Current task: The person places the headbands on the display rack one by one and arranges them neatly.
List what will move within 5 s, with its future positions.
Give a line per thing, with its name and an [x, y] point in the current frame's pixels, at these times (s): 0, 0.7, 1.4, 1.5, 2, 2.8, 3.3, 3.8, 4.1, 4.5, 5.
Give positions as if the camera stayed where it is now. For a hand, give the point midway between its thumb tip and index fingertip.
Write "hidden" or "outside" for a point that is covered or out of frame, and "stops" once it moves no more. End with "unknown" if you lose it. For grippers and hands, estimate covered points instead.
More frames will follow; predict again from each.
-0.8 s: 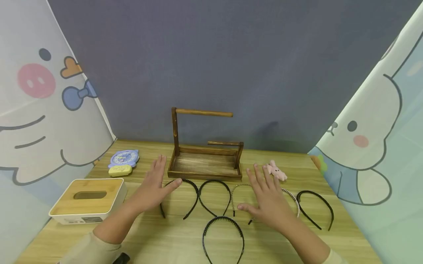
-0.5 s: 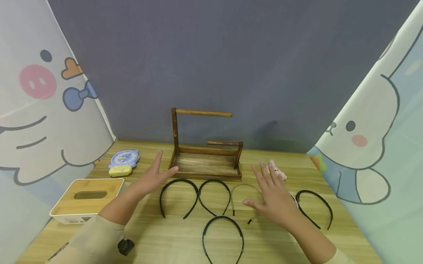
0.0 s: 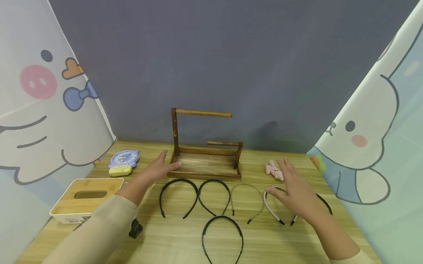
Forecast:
blue sparkly headband: [223, 239] [223, 239] [222, 238] [222, 238] [227, 241] [234, 240] [234, 212] [239, 169] [240, 150] [246, 127] [241, 115]
left hand: [170, 157] [174, 162] [172, 165] stops
right hand: [274, 176] [256, 197] [236, 234] [236, 235] [237, 236] [242, 232] [250, 205] [256, 166] [259, 148] [259, 126] [248, 115]

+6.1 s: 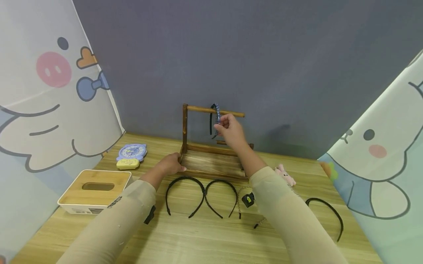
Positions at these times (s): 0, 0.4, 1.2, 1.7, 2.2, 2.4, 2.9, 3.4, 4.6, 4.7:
blue sparkly headband: [215, 119] [206, 120] [196, 119] stops
right hand: [216, 123] [205, 124] [192, 121] [190, 123] [195, 124] [201, 124] [223, 129] [244, 144] [312, 180] [316, 183]

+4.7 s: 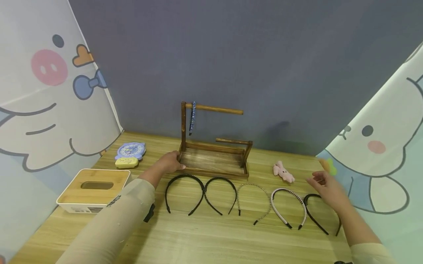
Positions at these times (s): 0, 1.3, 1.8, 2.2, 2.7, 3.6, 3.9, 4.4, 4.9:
black toothed headband: [322, 213] hidden [327, 204] [317, 186] [303, 157] [265, 124] [256, 120] [243, 118] [229, 118]

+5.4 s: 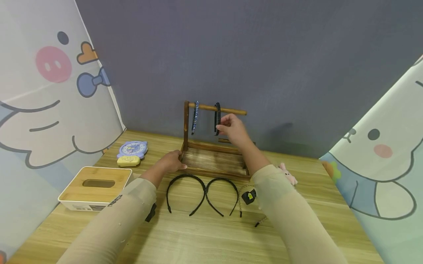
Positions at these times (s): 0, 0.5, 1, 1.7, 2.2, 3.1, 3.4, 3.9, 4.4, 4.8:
black toothed headband: [217, 118] [210, 118] [209, 118] stops
right hand: [218, 123] [210, 123] [207, 122] [208, 124] [222, 127] [254, 150] [264, 158] [280, 172] [299, 193] [305, 204]

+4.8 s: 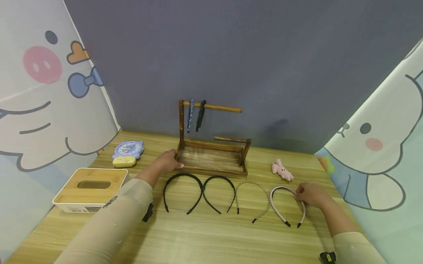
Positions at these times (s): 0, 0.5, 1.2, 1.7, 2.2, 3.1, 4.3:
pink headband: [288, 205] [290, 204] [291, 199] [285, 184] [278, 161] [266, 128] [237, 115]
right hand: [300, 199] [304, 199] [305, 191] [300, 184] [292, 167] [275, 132] [241, 119]

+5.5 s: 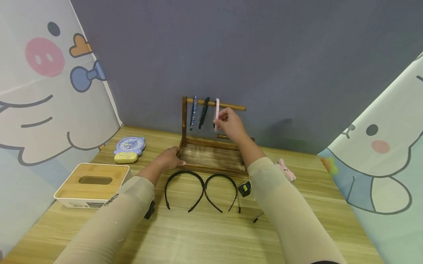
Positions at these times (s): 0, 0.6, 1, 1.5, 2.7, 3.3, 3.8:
right hand: [216, 118] [216, 118] [224, 121] [244, 133] [266, 188] [270, 195] [271, 190]

